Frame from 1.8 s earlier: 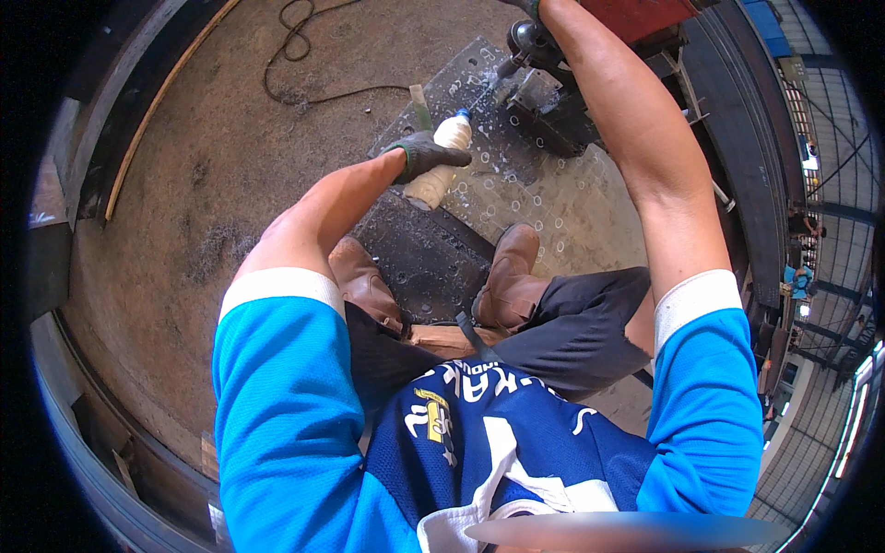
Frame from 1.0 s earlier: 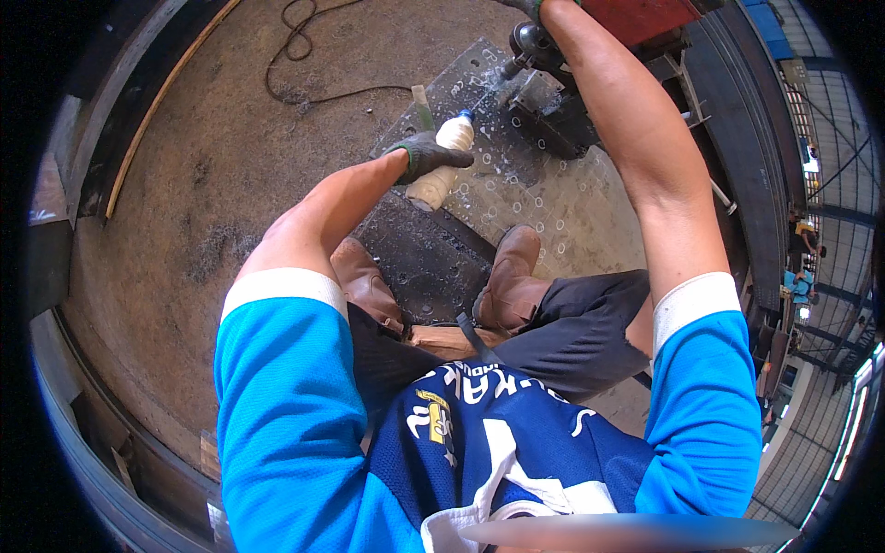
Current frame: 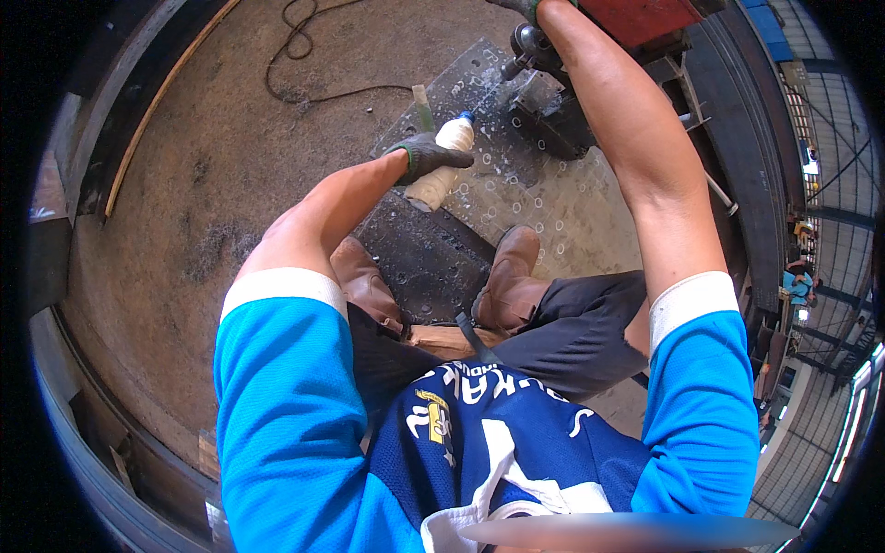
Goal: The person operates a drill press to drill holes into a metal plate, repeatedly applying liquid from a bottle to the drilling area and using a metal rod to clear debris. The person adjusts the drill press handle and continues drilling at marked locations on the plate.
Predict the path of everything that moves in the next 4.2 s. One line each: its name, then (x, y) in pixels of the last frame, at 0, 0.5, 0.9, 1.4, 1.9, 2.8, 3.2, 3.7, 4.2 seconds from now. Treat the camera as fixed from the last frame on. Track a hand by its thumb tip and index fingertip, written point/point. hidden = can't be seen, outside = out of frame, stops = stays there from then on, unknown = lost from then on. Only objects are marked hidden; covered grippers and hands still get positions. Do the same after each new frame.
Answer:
long metal drill press feed lever: (709, 178) (708, 176) (704, 169) (701, 172) (696, 166) (688, 160) (688, 165) (681, 153) (678, 153)

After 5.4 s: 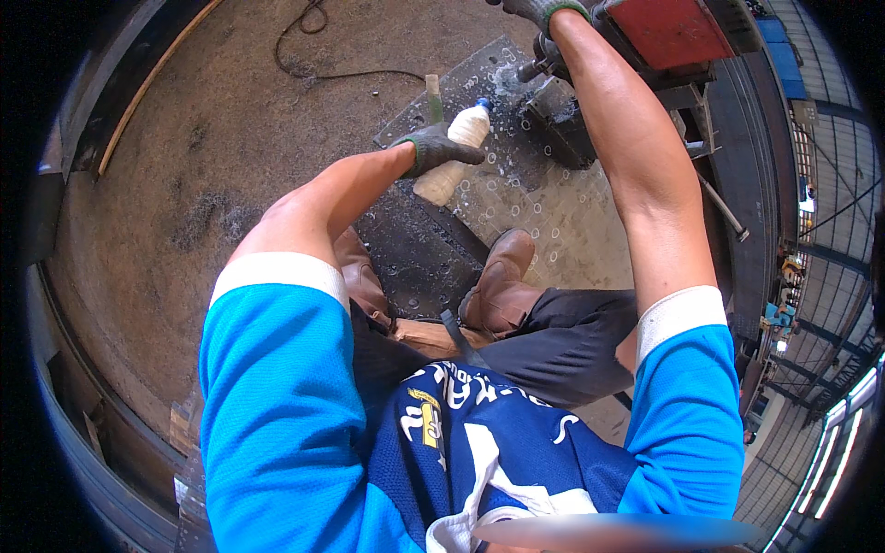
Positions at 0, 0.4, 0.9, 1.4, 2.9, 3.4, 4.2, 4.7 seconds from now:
long metal drill press feed lever: (704, 181) (702, 176) (702, 180) (698, 173) (688, 165) (689, 163) (682, 158) (678, 156)
left hand: (480, 160)/(470, 144) (469, 163)/(453, 154) (471, 166)/(448, 154) (476, 159)/(464, 148) (471, 157)/(457, 143) (470, 160)/(452, 152) stops
right hand: outside outside outside outside outside outside (473, 2)/outside (469, 4)/outside

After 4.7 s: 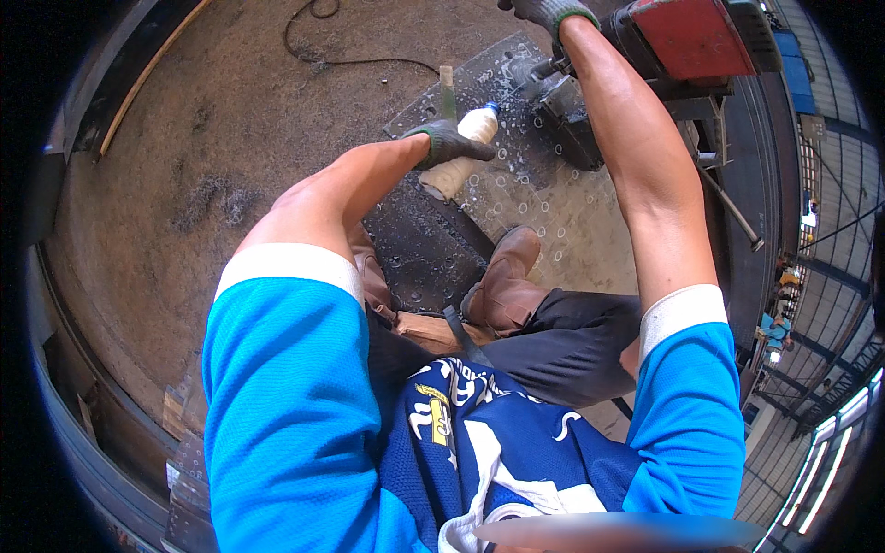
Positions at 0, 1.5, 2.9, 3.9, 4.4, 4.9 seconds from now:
plastic squirt bottle with blue cap: (459, 151) (455, 151) (455, 148) (436, 164) (449, 158) (445, 160)
long metal drill press feed lever: (702, 170) (702, 173) (697, 170) (684, 192) (681, 180) (677, 172)
left hand: (486, 156)/(470, 145) (490, 148)/(481, 134) (482, 157)/(474, 133) (468, 173)/(458, 153) (476, 165)/(468, 147) (476, 165)/(468, 146)
right hand: outside outside (491, 9)/(474, 3) (479, 20)/(466, 18) stops

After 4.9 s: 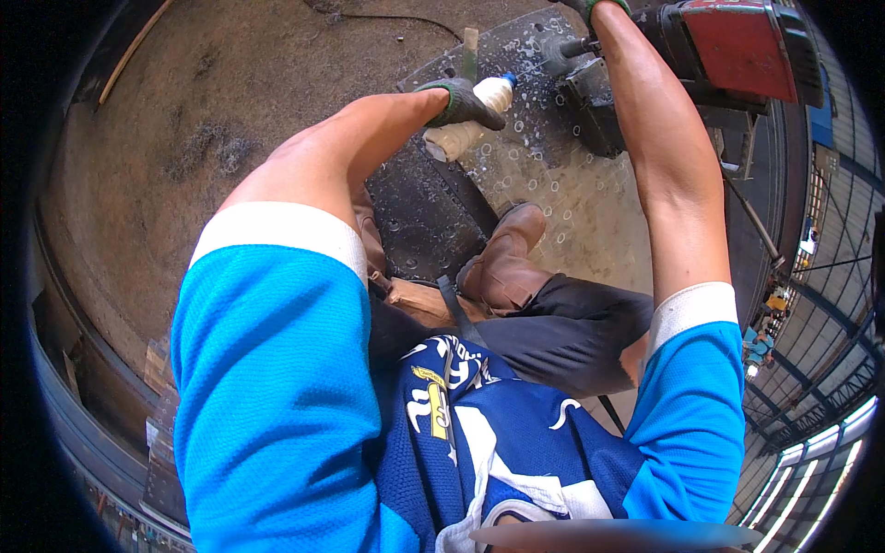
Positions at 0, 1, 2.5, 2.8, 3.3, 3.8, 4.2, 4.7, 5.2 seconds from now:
plastic squirt bottle with blue cap: (470, 118) (472, 124) (476, 125) (485, 118) (472, 129) (559, 134) (590, 157) (620, 181) (620, 181)
flat greenish metal strip: (469, 65) (469, 65) (469, 65) (469, 65) (469, 65) (469, 65) (469, 65) (469, 65) (666, 101)
long metal drill press feed lever: (726, 177) (724, 174) (714, 164) (714, 166) (710, 170) (720, 136) (755, 154) (764, 162) (776, 159)
left hand: (505, 127)/(497, 106) (509, 137)/(500, 114) (508, 139)/(496, 117) (507, 130)/(494, 109) (507, 141)/(490, 120) (594, 161)/(576, 121) (658, 206)/(657, 175) (598, 132)/(583, 107) (603, 120)/(582, 104)
right hand: outside outside outside outside outside outside outside (668, 8)/(652, 3) (699, 21)/(681, 15)

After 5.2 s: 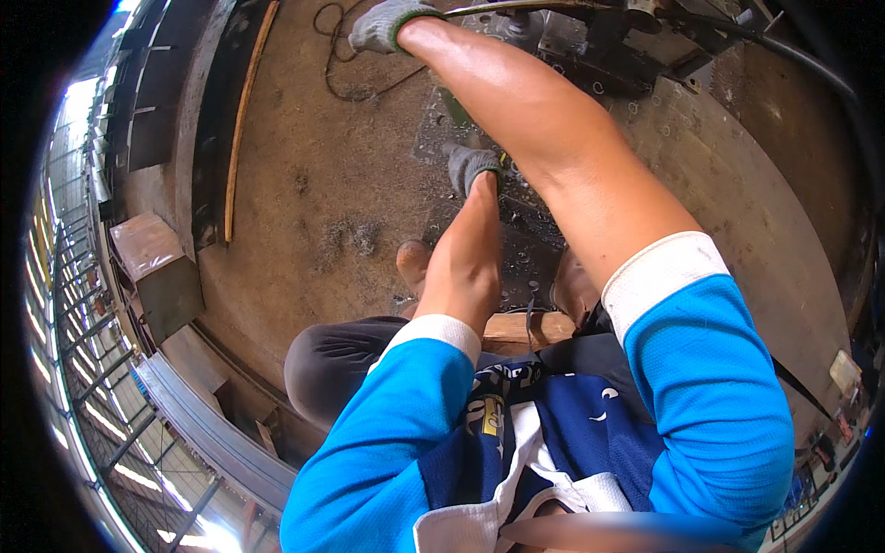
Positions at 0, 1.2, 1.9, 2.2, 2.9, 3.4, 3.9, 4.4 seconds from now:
plastic squirt bottle with blue cap: (557, 190) (557, 190) (557, 190) (557, 190) (557, 190) (595, 184) (567, 166) (567, 165)
flat greenish metal strip: (458, 115) (427, 115) (361, 156) (332, 177) (488, 194) (493, 211) stops
long metal drill press feed lever: (639, 11) outside outside (693, 4) (768, 158) (768, 158) (768, 158) (762, 42)
left hand: (483, 153)/(454, 156) (436, 148)/(427, 139) (435, 89)/(433, 86) (313, 192)/(311, 185) (475, 247)/(465, 247) (622, 228)/(603, 178) (619, 168)/(583, 144) outside
right hand: (357, 43)/(368, 41) (370, 29)/(376, 23) (366, 25)/(374, 20) (375, 34)/(381, 29) (467, 88)/(414, 80) (609, 187)/(600, 162) (594, 168)/(586, 147) (601, 176)/(592, 155)

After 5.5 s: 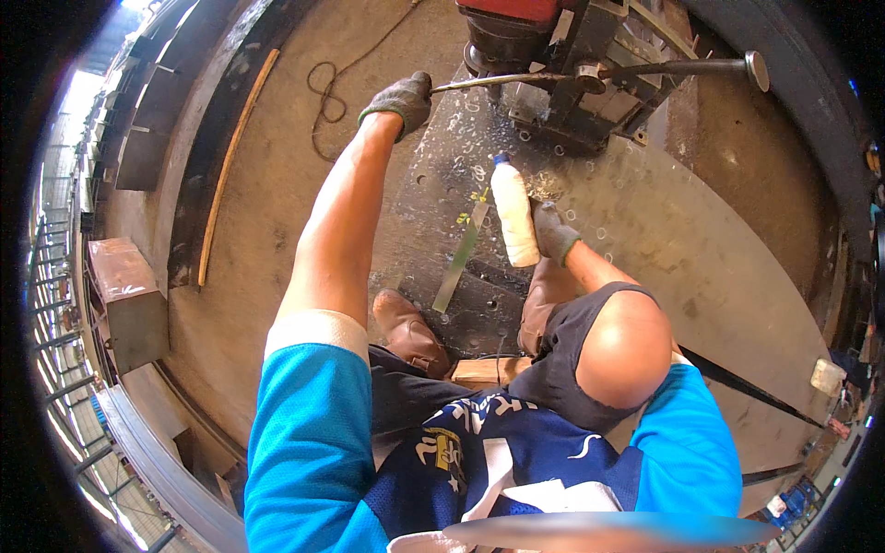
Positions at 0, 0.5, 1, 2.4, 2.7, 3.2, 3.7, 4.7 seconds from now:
plastic squirt bottle with blue cap: (513, 210) (503, 220) (544, 196) (563, 235) (566, 256) (542, 208) (551, 204) (580, 183)
long metal drill press feed lever: (588, 76) (573, 81) (611, 70) (521, 120) (591, 121) (594, 87) (601, 83) (632, 69)
left hand: (425, 97)/(420, 93) (412, 103)/(411, 98) (446, 84)/(442, 79) (465, 115)/(459, 108) (453, 125)/(446, 117) (433, 110)/(431, 104) (443, 104)/(438, 99) (470, 88)/(461, 81)
right hand: (517, 213)/(509, 200) (511, 219)/(504, 207) (542, 210)/(534, 197) (555, 228)/(549, 214) (549, 235)/(533, 227) (539, 215)/(530, 202) (538, 206)/(529, 196) (556, 179)/(543, 181)

